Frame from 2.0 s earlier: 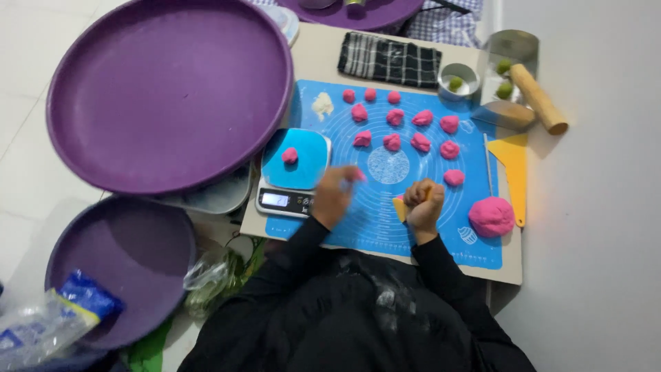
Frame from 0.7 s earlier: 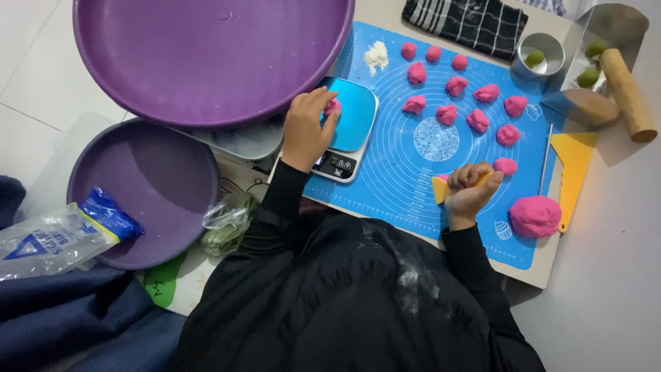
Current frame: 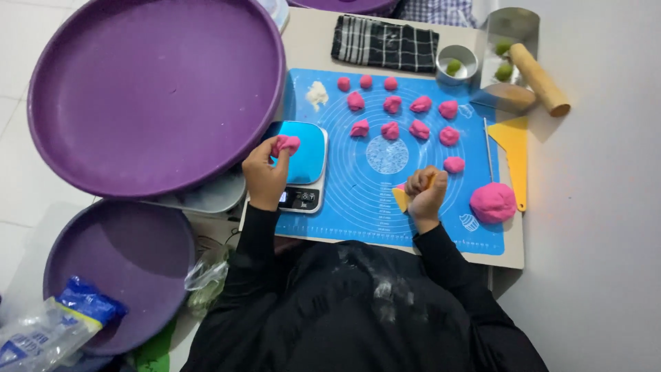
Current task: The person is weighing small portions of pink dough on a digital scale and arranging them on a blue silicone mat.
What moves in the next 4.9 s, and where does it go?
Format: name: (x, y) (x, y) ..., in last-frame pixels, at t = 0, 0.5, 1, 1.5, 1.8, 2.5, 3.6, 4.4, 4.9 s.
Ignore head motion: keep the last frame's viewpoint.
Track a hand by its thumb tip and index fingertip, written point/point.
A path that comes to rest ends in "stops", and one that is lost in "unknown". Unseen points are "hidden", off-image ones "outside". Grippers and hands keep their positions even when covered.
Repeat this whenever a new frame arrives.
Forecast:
small yellow dough scraper: (407, 195) (403, 199) (402, 202) (402, 210) (407, 213) (426, 203) (417, 207) (423, 206) (426, 205)
pink dough portion: (287, 145) (356, 185) (377, 199) (381, 215) (381, 223) (348, 196) hidden (285, 150) (292, 151)
left hand: (288, 145)/(285, 144) (353, 175)/(360, 176) (377, 194)/(384, 181) (385, 201)/(395, 197) (389, 205)/(390, 216) (344, 192)/(353, 179) (297, 155)/(298, 128) (257, 152)/(252, 135) (302, 162)/(286, 138)
right hand: (448, 171)/(425, 186) (443, 181)/(419, 195) (377, 194)/(380, 191) (384, 203)/(383, 204) (389, 204)/(394, 210) (410, 196)/(414, 196) (404, 202)/(409, 192) (408, 201)/(412, 187) (413, 196)/(413, 188)

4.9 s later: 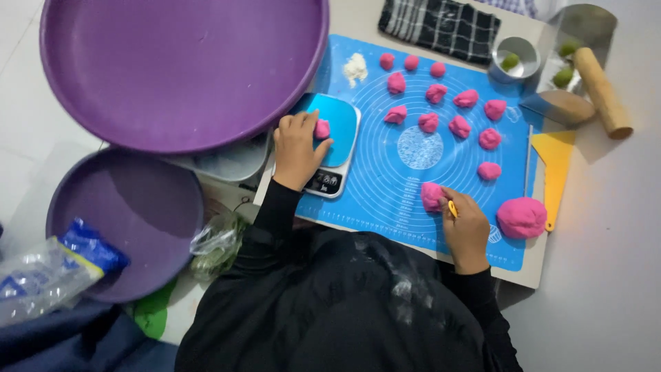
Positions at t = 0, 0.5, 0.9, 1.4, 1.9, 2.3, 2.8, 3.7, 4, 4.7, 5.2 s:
small yellow dough scraper: (453, 210) (442, 205) (477, 184) (465, 197) (456, 215) (461, 215) (518, 222) (442, 209) (440, 206) hidden hidden
pink dough portion: (322, 129) (412, 178) (453, 158) stops
pink dough lump: (433, 196) (433, 196) (433, 196) (433, 196) (441, 201) (435, 203) (446, 206) (430, 208) (428, 210) (432, 212) hidden
left hand: (330, 143)/(318, 114) (416, 187)/(420, 170) (421, 215)/(425, 171) (421, 213)/(422, 171) (434, 219)/(449, 186) (426, 212)/(436, 189) (437, 221)/(449, 199) (426, 213)/(425, 210) stops
right hand: (441, 198)/(442, 189) (412, 200)/(431, 170) (452, 169)/(454, 149) (458, 191)/(469, 165) (455, 220)/(459, 193) (450, 207)/(459, 192) (508, 204)/(488, 202) (481, 204)/(452, 217) (470, 192)/(448, 211) (473, 202)/(449, 216) (468, 195)/(447, 209)

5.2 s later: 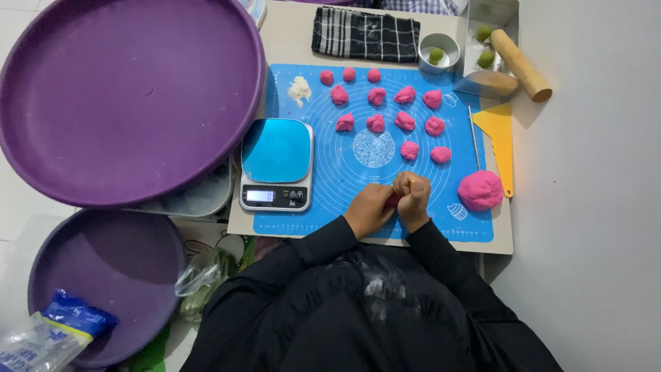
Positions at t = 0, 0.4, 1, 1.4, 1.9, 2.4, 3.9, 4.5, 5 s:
small yellow dough scraper: hidden (406, 192) (407, 194) (406, 194) (404, 194) (404, 194) (417, 204) hidden hidden
pink dough portion: hidden (390, 204) (351, 167) (311, 161) (280, 146) hidden (269, 152) stops
pink dough lump: hidden hidden hidden hidden (405, 210) (405, 210) (401, 196) (395, 200) hidden
left hand: (394, 207)/(391, 199) (397, 208)/(391, 201) (350, 163)/(352, 160) (317, 156)/(315, 150) (280, 148)/(284, 131) (287, 149)/(288, 129) (399, 204)/(394, 200) (392, 205)/(384, 205) (346, 169)/(340, 153)
right hand: (420, 176)/(408, 195) (449, 170)/(427, 185) (449, 174)/(426, 188) (449, 172)/(424, 187) (448, 172)/(425, 187) (448, 171)/(424, 186) (463, 210)/(436, 215) (428, 195)/(409, 209) (419, 181)/(403, 199)

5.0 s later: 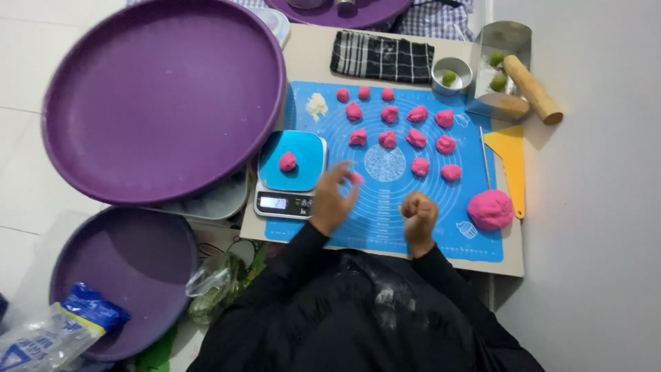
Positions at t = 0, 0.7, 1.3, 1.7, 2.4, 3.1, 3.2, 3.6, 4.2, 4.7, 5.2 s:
small yellow dough scraper: hidden hidden hidden hidden hidden (381, 230) (380, 227) (383, 235) (391, 228) (401, 219) (402, 224)
pink dough portion: (288, 162) (289, 165) (281, 164) (278, 164) (298, 161) (355, 212) (353, 211) (364, 221) (368, 213) (374, 214) (369, 210)
left hand: (359, 183)/(354, 167) (295, 160)/(294, 159) (246, 156)/(242, 154) (281, 168)/(274, 156) (309, 157)/(295, 160) (364, 219)/(361, 201) (359, 217)/(355, 202) (384, 222)/(376, 197) (369, 215)/(381, 200) (369, 217)/(377, 188) (366, 212)/(374, 198)
right hand: (429, 198)/(413, 215) (426, 201)/(413, 217) (426, 203)/(412, 219) (408, 206)/(401, 222) (415, 204)/(405, 219) (359, 229)/(365, 211) (357, 225)/(360, 203) (365, 227)/(358, 219) (369, 220)/(369, 209) (376, 215)/(373, 202) (379, 217)/(375, 201)

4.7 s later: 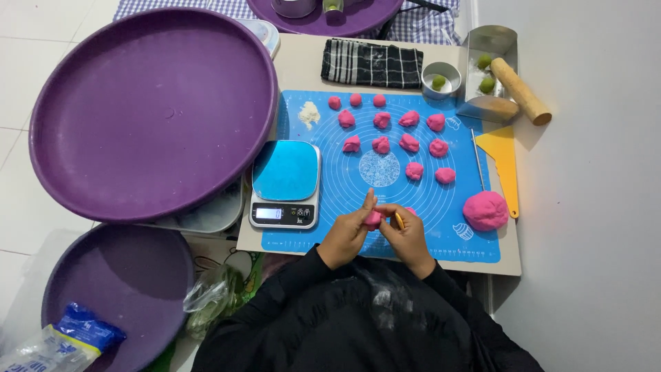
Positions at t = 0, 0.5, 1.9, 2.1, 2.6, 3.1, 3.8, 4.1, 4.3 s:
small yellow dough scraper: (400, 221) (402, 227) (409, 222) (401, 227) (400, 221) (420, 181) (415, 202) (411, 190) (406, 183)
pink dough portion: (373, 218) (368, 214) (380, 215) (376, 215) (381, 205) (388, 168) (384, 166) (378, 171) (376, 170)
left hand: (368, 221)/(375, 191) (364, 216)/(372, 201) (382, 228)/(384, 204) (375, 218)/(378, 204) (374, 218)/(379, 198) (365, 208)/(357, 178) (365, 216)/(369, 196) stops
right hand: (374, 218)/(371, 205) (378, 220)/(373, 205) (388, 212)/(382, 215) (373, 229)/(379, 214) (388, 210)/(381, 198) (394, 174)/(389, 164) (395, 195)/(384, 164) (387, 184)/(379, 169) (380, 173)/(381, 169)

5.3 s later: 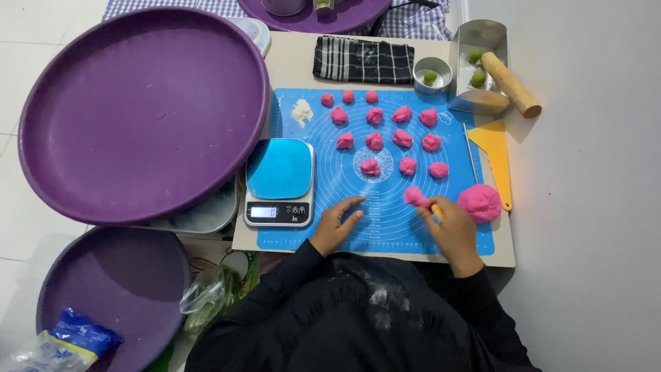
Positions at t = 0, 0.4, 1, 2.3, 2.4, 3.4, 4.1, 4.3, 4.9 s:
small yellow dough scraper: (438, 212) (394, 230) (395, 226) (392, 234) (391, 237) (424, 218) (401, 230) stops
pink dough lump: (416, 197) (364, 220) (377, 219) (364, 225) (362, 229) (277, 169) (275, 174) stops
tiny pink dough scrap: hidden hidden hidden hidden hidden (407, 206) (387, 224) (382, 227) (381, 226)
left hand: (360, 213)/(365, 200) (370, 221)/(376, 206) (373, 226)/(384, 204) (372, 233)/(373, 217) (378, 237)/(378, 218) (284, 173)/(276, 154) (383, 233)/(388, 215) (381, 230)/(381, 226) (377, 219)/(374, 239)
right hand: (416, 210)/(425, 207) (366, 234)/(383, 224) (380, 216)/(375, 217) (369, 229)/(369, 222) (370, 229)/(366, 226) (407, 204)/(405, 205) (384, 220)/(389, 219) (379, 223)/(382, 225) (377, 227)/(377, 224)

